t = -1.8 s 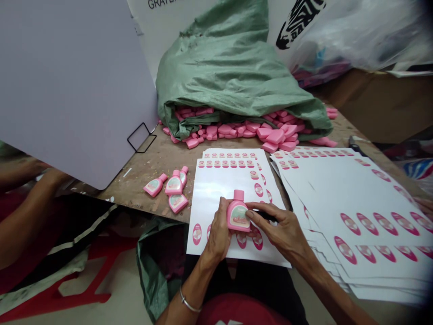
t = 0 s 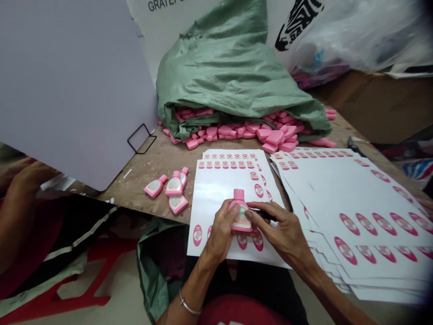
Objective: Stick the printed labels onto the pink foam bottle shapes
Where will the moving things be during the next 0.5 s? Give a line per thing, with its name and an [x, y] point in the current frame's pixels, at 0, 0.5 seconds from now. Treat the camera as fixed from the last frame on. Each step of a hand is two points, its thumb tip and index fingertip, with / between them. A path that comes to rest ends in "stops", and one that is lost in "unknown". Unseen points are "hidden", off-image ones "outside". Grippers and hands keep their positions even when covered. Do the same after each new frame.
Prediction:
pink foam bottle: [240, 214] [245, 224]
black tweezers: [262, 214] [287, 204]
pale green label: [242, 217] [246, 227]
left hand: [239, 205]/[244, 204] [259, 230]/[257, 219]
right hand: [248, 212]/[246, 206] [271, 209]/[271, 192]

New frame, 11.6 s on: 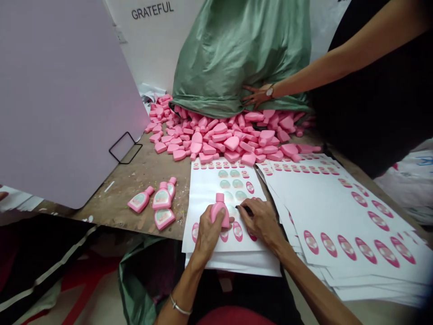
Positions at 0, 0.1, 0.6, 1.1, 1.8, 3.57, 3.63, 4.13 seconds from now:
black tweezers: [245, 209] [245, 209] [243, 206] [246, 208] [252, 194] hidden hidden [242, 215]
pale green label: [230, 210] [230, 210] [230, 210] [230, 210] [230, 210] [234, 199] [234, 197] [218, 213]
left hand: [225, 207]/[226, 208] [225, 207]/[226, 208] [222, 206]/[223, 206] [212, 204]/[220, 206] [216, 205]/[221, 207] unknown
right hand: [241, 206]/[242, 210] [239, 207]/[242, 210] [238, 206]/[241, 204] [235, 207]/[241, 206] [238, 200]/[250, 193] [238, 198]/[247, 203] [238, 198]/[245, 201] [226, 214]/[225, 206]

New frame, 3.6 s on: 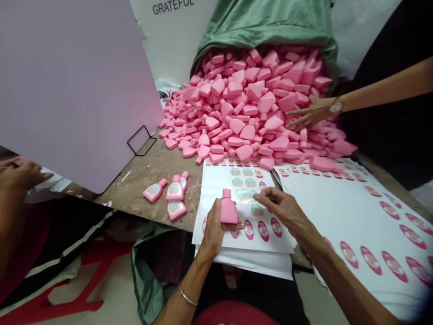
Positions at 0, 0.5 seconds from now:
pale green label: [248, 194] [230, 209]
right hand: [253, 196]/[258, 200] [239, 210]/[237, 203]

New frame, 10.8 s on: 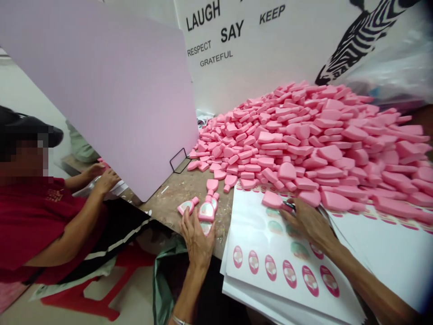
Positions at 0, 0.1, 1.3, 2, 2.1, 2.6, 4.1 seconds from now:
bunch of labelled pink foam bottles: [202, 213] [202, 213] [202, 216] [197, 220] [197, 223] [171, 310] hidden
black tweezers: [290, 206] [288, 206] [301, 220] [301, 220] [301, 220] [301, 220] [341, 247]
pink foam bottle: [273, 200] [273, 200] [273, 200] [273, 200] [273, 200] [273, 200] [254, 198]
left hand: [209, 221]/[196, 206] [205, 221]/[193, 206] [190, 199]/[187, 195] [192, 208]/[192, 203] [194, 208]/[193, 202] [167, 279]/[169, 267] [262, 200]/[261, 194]
right hand: [281, 209]/[286, 207] [282, 210]/[286, 207] [211, 248]/[207, 200] [200, 246]/[199, 205] [199, 246]/[198, 205] outside/[173, 271] [341, 246]/[333, 251]

